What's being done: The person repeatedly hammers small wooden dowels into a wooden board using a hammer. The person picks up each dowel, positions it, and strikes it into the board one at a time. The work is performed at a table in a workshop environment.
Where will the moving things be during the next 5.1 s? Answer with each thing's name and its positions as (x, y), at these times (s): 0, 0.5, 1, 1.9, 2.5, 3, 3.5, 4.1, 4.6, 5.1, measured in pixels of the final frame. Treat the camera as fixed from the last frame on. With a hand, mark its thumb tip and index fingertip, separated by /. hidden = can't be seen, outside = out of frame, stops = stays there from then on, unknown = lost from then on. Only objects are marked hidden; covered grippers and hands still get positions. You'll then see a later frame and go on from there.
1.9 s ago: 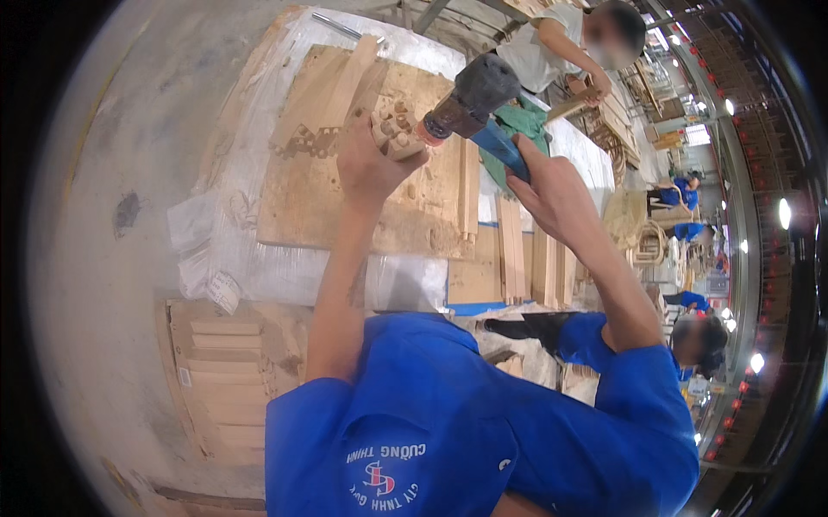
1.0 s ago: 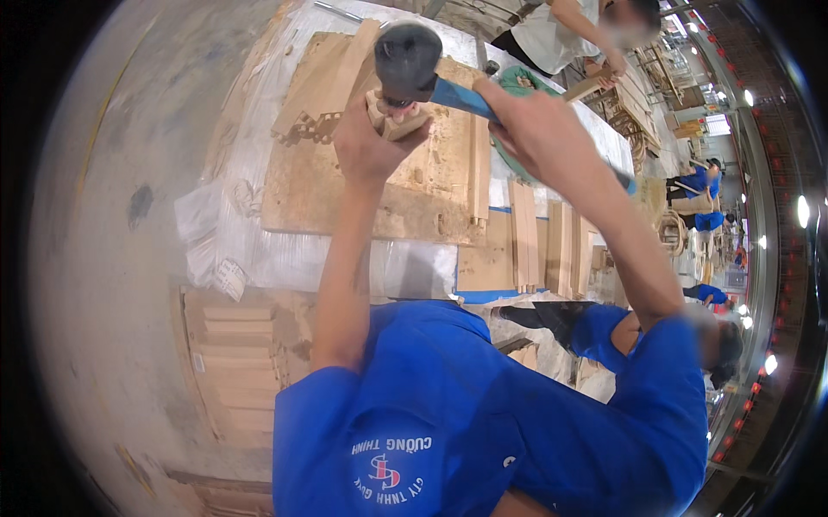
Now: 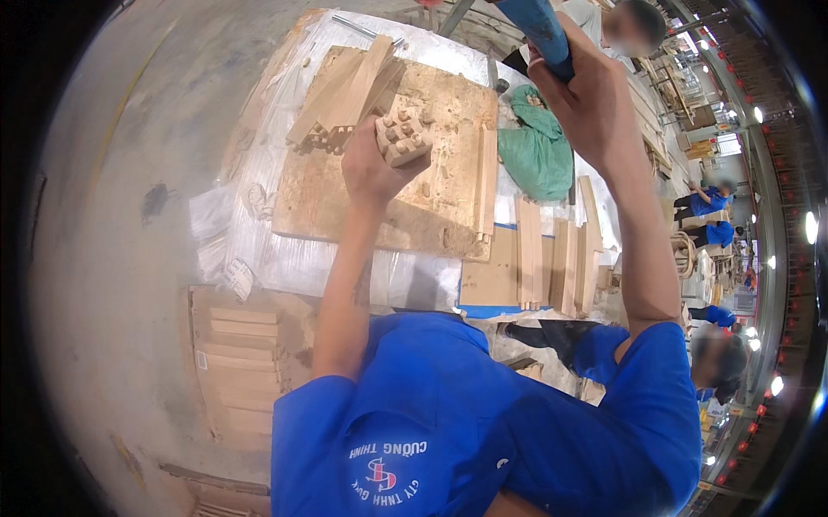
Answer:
blue-handled mallet: (533, 18) (554, 71) (476, 145) (509, 92) (488, 143) (527, 139) (533, 205) (498, 151) (502, 72) (430, 121)
bundle of doweled wooden slats: (402, 137) (393, 141) (387, 139) (388, 143) (381, 156) (332, 160) (331, 165) (391, 181) (397, 155) (400, 156)
left hand: (427, 147)/(387, 119) (422, 149)/(381, 122) (417, 144)/(372, 115) (417, 156)/(370, 123) (406, 150)/(371, 121) (366, 160)/(326, 136) (361, 162)/(322, 140) (413, 188)/(379, 161) (420, 170)/(382, 139) (423, 168)/(386, 130)
right hand: (522, 72)/(528, 42) (529, 127)/(535, 86) (505, 181)/(507, 155) (487, 157)/(494, 113) (502, 186)/(505, 159) (442, 174)/(435, 146) (458, 189)/(455, 175) (514, 202)/(528, 171) (514, 119)/(518, 84) (480, 150)/(466, 118)

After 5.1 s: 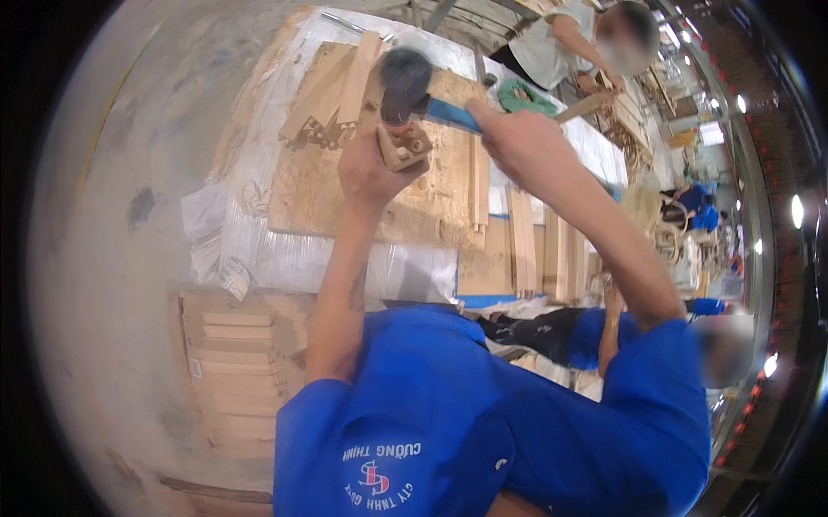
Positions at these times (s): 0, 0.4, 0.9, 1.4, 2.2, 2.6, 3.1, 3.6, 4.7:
blue-handled mallet: (446, 112) (558, 110) (470, 155) (525, 221) (572, 244) (572, 244) (572, 244) (572, 244) (494, 262)
bundle of doweled wooden slats: (405, 146) (399, 154) (396, 166) (365, 158) (351, 186) (413, 192) (428, 195) (423, 179) (408, 178)
left hand: (427, 158)/(393, 121) (422, 166)/(387, 134) (420, 175)/(389, 139) (391, 161)/(364, 133) (263, 148)/(287, 145) (356, 185)/(378, 188) (424, 213)/(404, 153) (447, 210)/(436, 159) (431, 202)/(415, 151)
right hand: (487, 139)/(476, 110) (528, 146)/(534, 136) (496, 192)/(499, 166) (501, 233)/(512, 219) (466, 264)/(482, 244) (449, 212)/(454, 154) (414, 215)/(429, 175) (430, 159)/(413, 154) (485, 263)/(509, 258)

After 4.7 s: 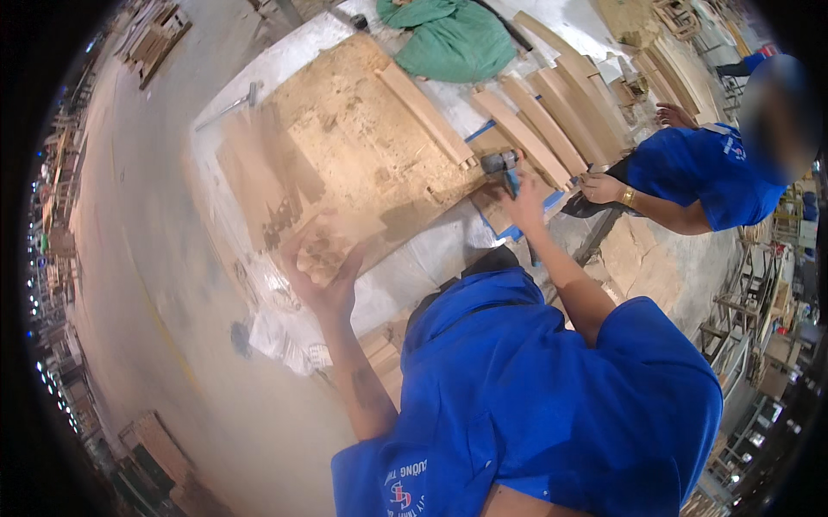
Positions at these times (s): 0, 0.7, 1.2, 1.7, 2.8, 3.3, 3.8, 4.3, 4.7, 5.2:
blue-handled mallet: (511, 178) (521, 87) (478, 76) (404, 149) (365, 179) (348, 143) (374, 160) (366, 189) (381, 243) (395, 210)
bundle of doweled wooden slats: (326, 252) (329, 218) (340, 207) (343, 203) (324, 198) (311, 197) (333, 198) (336, 215) (341, 224) (344, 220)
left hand: (362, 244)/(310, 228) (360, 210)/(316, 203) (369, 203)/(325, 195) (367, 196)/(323, 188) (349, 181)/(293, 173) (336, 193)/(297, 189) (354, 191)/(312, 186) (358, 204)/(314, 199) (367, 206)/(327, 196) (370, 209)/(328, 197)
right hand: (499, 192)/(519, 168) (508, 146)/(508, 156) (419, 211)/(421, 157) (422, 206)/(429, 176) (393, 211)/(405, 184) (358, 223)/(379, 187) (384, 206)/(403, 184) (390, 220)/(401, 203) (404, 260)/(414, 242) (418, 235)/(438, 214)

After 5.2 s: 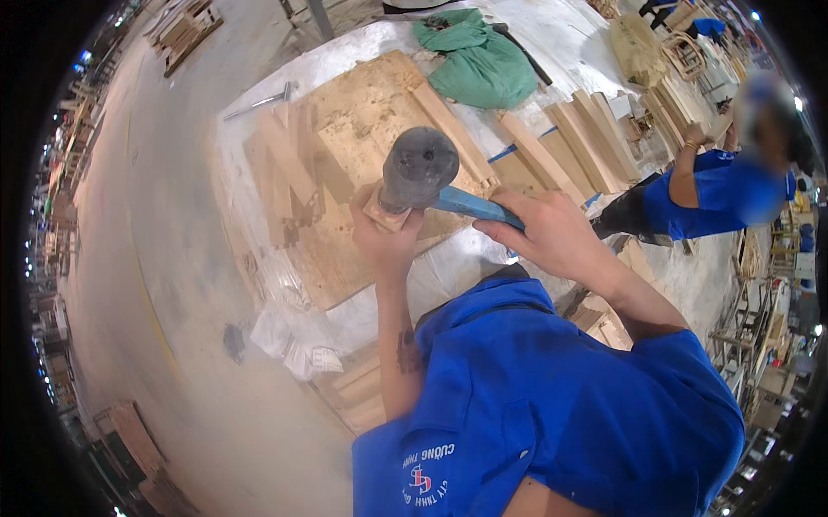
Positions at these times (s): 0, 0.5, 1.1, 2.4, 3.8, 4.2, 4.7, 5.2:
blue-handled mallet: (455, 200) (531, 204) stops
bundle of doweled wooden slats: (386, 211) (356, 232) (345, 224) (432, 202) (296, 142) (324, 145) (319, 151) (319, 151)
left hand: (416, 203)/(371, 183) (369, 227)/(326, 217) (346, 211)/(308, 206) (422, 250)/(396, 213) (310, 139)/(263, 150) (328, 151)/(297, 147) (348, 175)/(314, 159) (379, 317)/(353, 310)
right hand: (481, 228)/(499, 211) (540, 233)/(546, 222) (510, 209)/(508, 200) (428, 184)/(415, 181) (479, 206)/(477, 201) (510, 219)/(509, 215) (651, 84)/(646, 64) (421, 156)/(397, 143)

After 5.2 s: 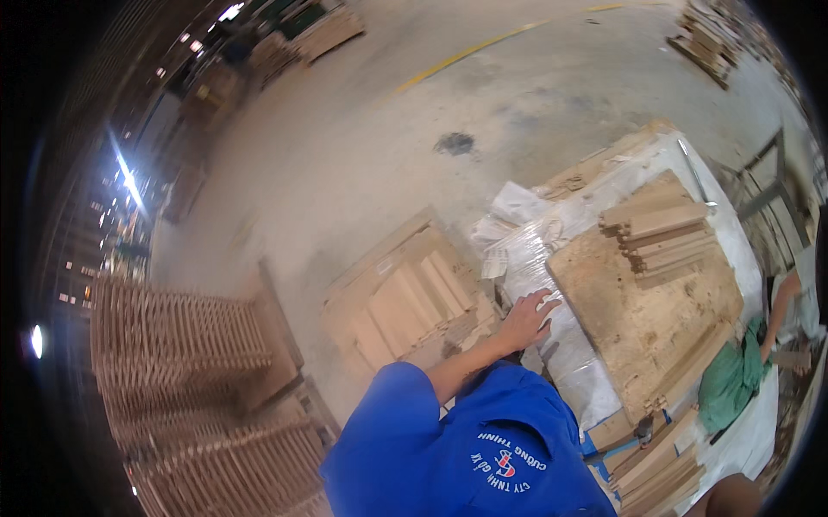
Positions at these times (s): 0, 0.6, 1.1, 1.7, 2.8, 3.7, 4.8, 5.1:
curved wooden slat with dowels: (683, 368) (683, 368) (683, 368) (683, 368) (683, 368) (722, 313) (687, 332) (686, 333)
left hand: (548, 323)/(559, 300) (460, 394)/(446, 387) (523, 353)/(512, 346) (501, 333)/(493, 335) (519, 334)/(496, 337) (589, 297)/(586, 286) (677, 339)/(682, 301) (678, 340)/(685, 306)
right hand: (711, 372)/(717, 351) (700, 342)/(698, 321) (719, 368)/(715, 351) (738, 403)/(735, 390) (705, 358)/(705, 366) (689, 342)/(708, 338) (704, 337)/(710, 323) (700, 337)/(707, 324)

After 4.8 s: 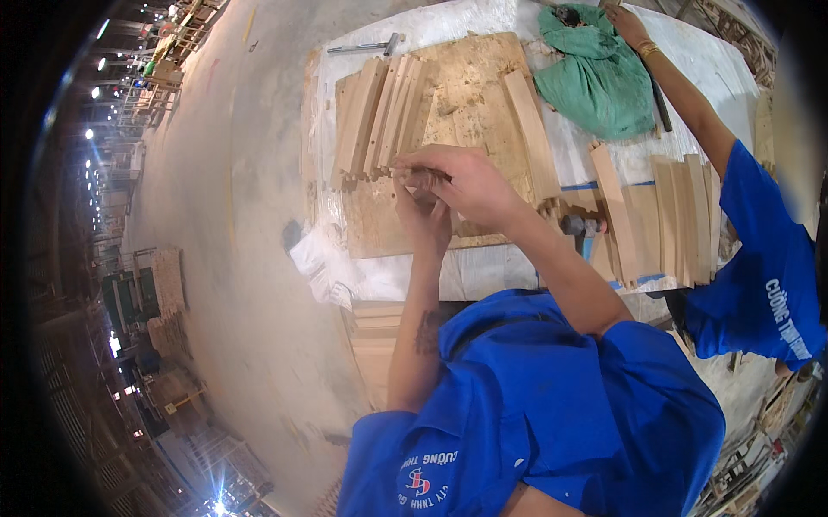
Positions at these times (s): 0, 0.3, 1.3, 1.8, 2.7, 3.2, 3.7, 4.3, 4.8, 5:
curved wooden slat with dowels: (422, 187) (425, 189) (366, 207) (358, 204) (354, 214) (364, 222) (357, 232) (361, 228) (315, 254) (380, 244)
left hand: (447, 188)/(411, 164) (446, 188)/(414, 164) (368, 202)/(361, 185) (378, 200)/(349, 187) (340, 238)/(327, 231) (344, 241)/(333, 207) (320, 263)/(320, 227) (328, 237)/(319, 209) (316, 250)/(304, 237) (324, 236)/(314, 225)
right hand: (415, 182)/(404, 166) (423, 181)/(408, 169) (366, 196)/(346, 191) (342, 187)/(336, 184) (368, 214)/(352, 202) (364, 219)/(350, 208) (358, 230)/(342, 218) (355, 218)/(340, 206) (338, 246)/(328, 224) (468, 213)/(473, 198)

